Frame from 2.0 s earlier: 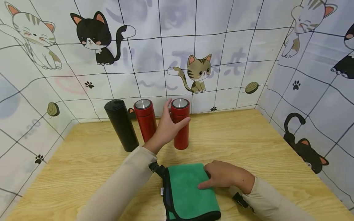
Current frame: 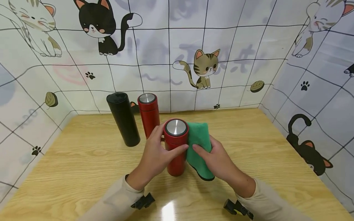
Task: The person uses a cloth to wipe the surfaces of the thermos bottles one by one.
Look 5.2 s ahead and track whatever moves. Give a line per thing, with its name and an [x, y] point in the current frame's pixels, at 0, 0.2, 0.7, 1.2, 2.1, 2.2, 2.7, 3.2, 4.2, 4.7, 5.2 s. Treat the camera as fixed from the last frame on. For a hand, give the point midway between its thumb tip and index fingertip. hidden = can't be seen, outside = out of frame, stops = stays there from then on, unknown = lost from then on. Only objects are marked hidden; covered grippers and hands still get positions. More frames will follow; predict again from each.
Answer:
green cloth with black trim: [199, 150] [197, 152] [196, 156] [196, 156] [198, 153] [199, 153] [199, 153] [197, 155] [197, 157] [198, 156] [200, 155]
right hand: [194, 140] [189, 145] [190, 146] [192, 146] [195, 145] stops

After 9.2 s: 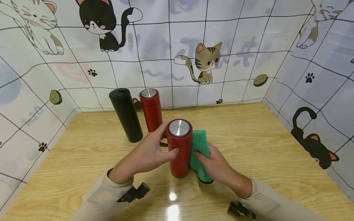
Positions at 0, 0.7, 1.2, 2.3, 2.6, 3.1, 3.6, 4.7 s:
red thermos with steel lid: [179, 150] [179, 152] [180, 152] [180, 154] [179, 154] [165, 148] [161, 152] [160, 152]
green cloth with black trim: [200, 155] [200, 156] [201, 156] [204, 152] [204, 148] [204, 141] [198, 139] [199, 141]
left hand: [181, 136] [184, 137] [185, 138] [192, 141] [192, 140] [187, 139] [186, 143] [185, 143]
right hand: [195, 147] [193, 147] [194, 147] [201, 139] [203, 137] [204, 138] [201, 141] [200, 143]

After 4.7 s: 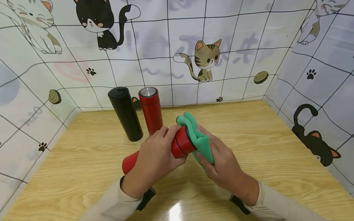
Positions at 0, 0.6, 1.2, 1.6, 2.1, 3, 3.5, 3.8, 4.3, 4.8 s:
red thermos with steel lid: [159, 152] [159, 151] [170, 155] [173, 156] [167, 146] [168, 148] [183, 118] [188, 114] stops
green cloth with black trim: [199, 140] [200, 144] [202, 158] [196, 167] [191, 171] [192, 171] [203, 183] [203, 186] stops
left hand: [185, 142] [184, 140] [190, 143] [184, 138] [165, 131] [166, 131] [186, 99] [192, 97] [192, 96] [187, 104]
right hand: [200, 142] [201, 142] [205, 141] [194, 145] [193, 147] [193, 150] [198, 168] [197, 173] stops

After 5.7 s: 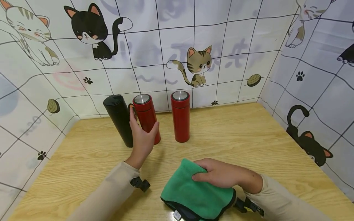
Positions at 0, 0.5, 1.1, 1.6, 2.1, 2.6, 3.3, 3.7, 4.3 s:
red thermos with steel lid: [148, 120] [148, 121] [154, 134] [167, 147] [178, 156] stops
green cloth with black trim: [197, 191] [197, 187] [206, 164] [207, 145] [203, 151] [203, 160] stops
left hand: [146, 113] [148, 112] [154, 125] [168, 139] [181, 147] stops
right hand: [191, 178] [192, 172] [203, 149] [211, 131] [202, 141] [198, 148] [199, 144] [198, 146] [200, 143]

